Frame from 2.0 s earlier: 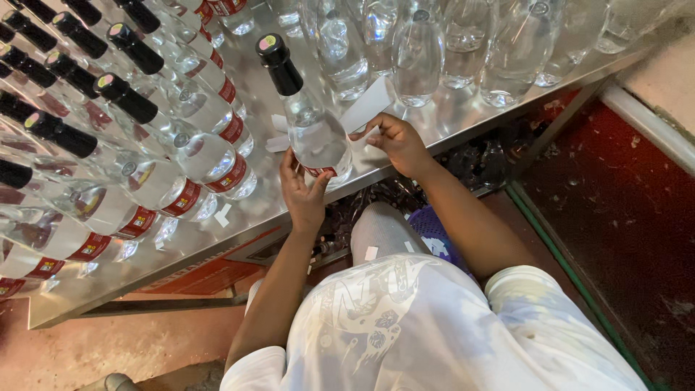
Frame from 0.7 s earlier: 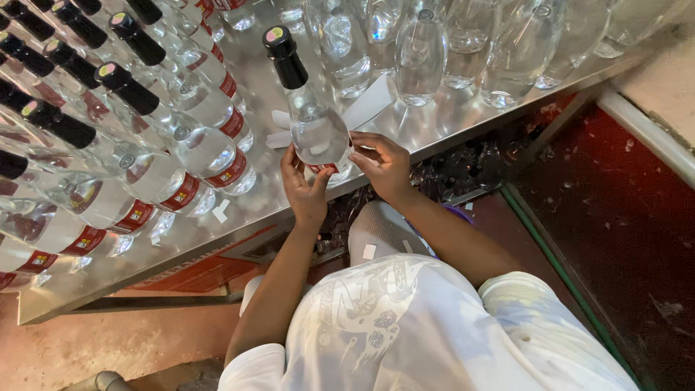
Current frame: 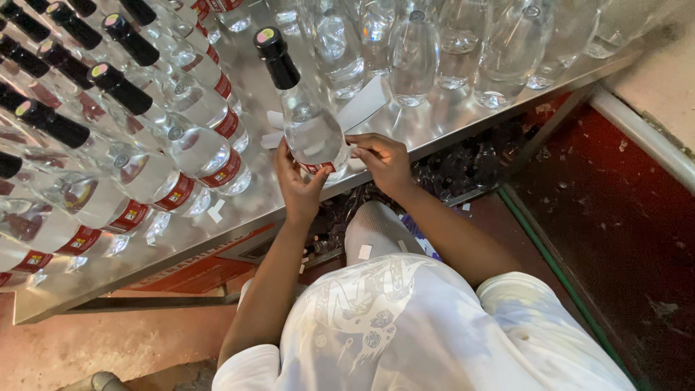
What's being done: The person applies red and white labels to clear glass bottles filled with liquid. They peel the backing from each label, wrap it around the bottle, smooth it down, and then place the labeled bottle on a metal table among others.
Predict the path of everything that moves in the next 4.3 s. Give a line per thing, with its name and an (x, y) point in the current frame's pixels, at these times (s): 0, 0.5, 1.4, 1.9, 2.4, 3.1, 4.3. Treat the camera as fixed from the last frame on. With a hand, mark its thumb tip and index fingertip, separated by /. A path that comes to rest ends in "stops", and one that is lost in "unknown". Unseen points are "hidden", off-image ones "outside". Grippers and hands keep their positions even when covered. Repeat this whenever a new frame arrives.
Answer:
scrap of white backing paper: (353, 150) (391, 198) hidden hidden hidden hidden hidden
strip of white backing paper: hidden hidden (355, 135) (366, 140) (362, 150) (352, 158) hidden
left hand: (334, 168)/(291, 137) (335, 171)/(302, 132) (335, 171)/(305, 134) (338, 171)/(306, 136) (343, 171)/(310, 136) (347, 168)/(316, 133) (344, 173)/(306, 121)
right hand: (352, 148)/(352, 149) (396, 196)/(395, 197) (352, 141)/(354, 131) (355, 141)/(356, 136) (351, 149)/(354, 146) (348, 159)/(354, 152) (342, 171)/(344, 183)

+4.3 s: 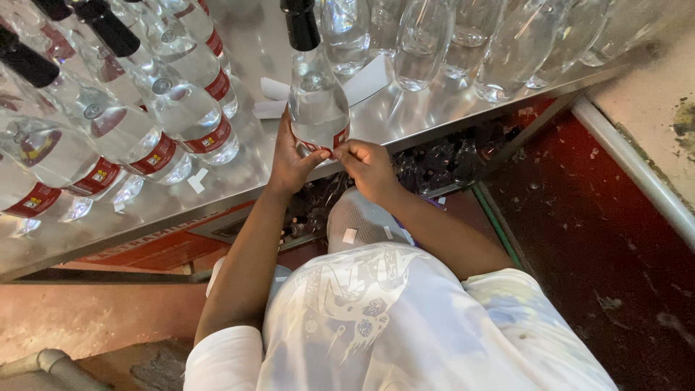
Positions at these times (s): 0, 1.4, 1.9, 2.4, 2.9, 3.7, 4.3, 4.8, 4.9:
clear glass bottle with black cap: (316, 92) (304, 95) (298, 100) (298, 100) (300, 103) (303, 102) (309, 103) (292, 93) (286, 64)
red and white label: (324, 144) (313, 136) (310, 136) (312, 138) (314, 139) (317, 140) (315, 147) (306, 129) (298, 107)
left hand: (339, 154)/(302, 94) (305, 137)/(282, 127) (279, 142)/(273, 130) (291, 139)/(285, 134) (295, 149)/(297, 141) (319, 158)/(308, 138) (337, 166)/(276, 132) (320, 147)/(266, 110) (315, 141)/(262, 103)
right hand: (336, 151)/(337, 165) (263, 26)/outside (257, 23)/outside (259, 28)/outside (262, 30)/(282, 1) (271, 36)/(290, 16) (278, 77)/(283, 39) (228, 16)/outside outside

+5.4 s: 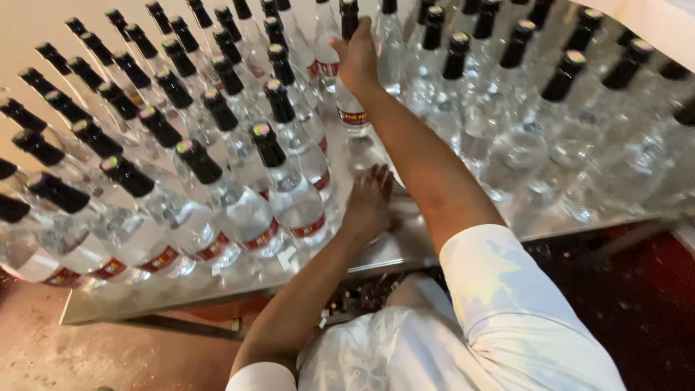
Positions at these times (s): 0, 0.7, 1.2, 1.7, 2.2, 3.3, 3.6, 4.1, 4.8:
clear glass bottle with black cap: (352, 92) (330, 82) (325, 71) stops
red and white label: (353, 116) (332, 103) (326, 92) stops
clear glass bottle with black cap: hidden hidden hidden (409, 71) (409, 71) (409, 71) (409, 71) (409, 71) (396, 52)
red and white label: hidden hidden hidden hidden hidden (455, 206) (462, 200) (472, 204) (455, 224)
stack of white-backed labels: (400, 195) (359, 201) (418, 234) (416, 240) (472, 215) (476, 201) (483, 198) (480, 199) (460, 202)
left hand: (386, 214)/(391, 170) (400, 222)/(398, 216) (405, 227)/(409, 228) (388, 232)/(392, 226) (431, 210)/(440, 205) (426, 136)/(401, 120) (479, 119)/(423, 91) (413, 86)/(405, 82) (398, 27)/(368, 5)
right hand: (331, 37)/(350, 30) (309, 42)/(335, 23) (420, 206)/(416, 188) (427, 242)/(429, 227) (507, 216)/(505, 211) (475, 217)/(488, 205) (490, 211)/(491, 205) (501, 199)/(500, 203) (477, 221)/(479, 214)

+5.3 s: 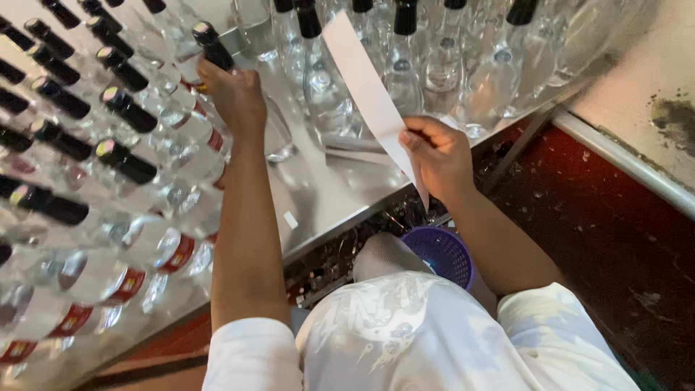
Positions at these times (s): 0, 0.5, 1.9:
clear glass bottle with black cap: (254, 111) (323, 198) (299, 172)
red and white label: (375, 103) (404, 203) (277, 198)
left hand: (232, 75)/(214, 56) (323, 133)/(283, 100) (276, 204)/(274, 206)
right hand: (401, 137)/(397, 123) (398, 209)/(395, 209) (335, 192)/(331, 140)

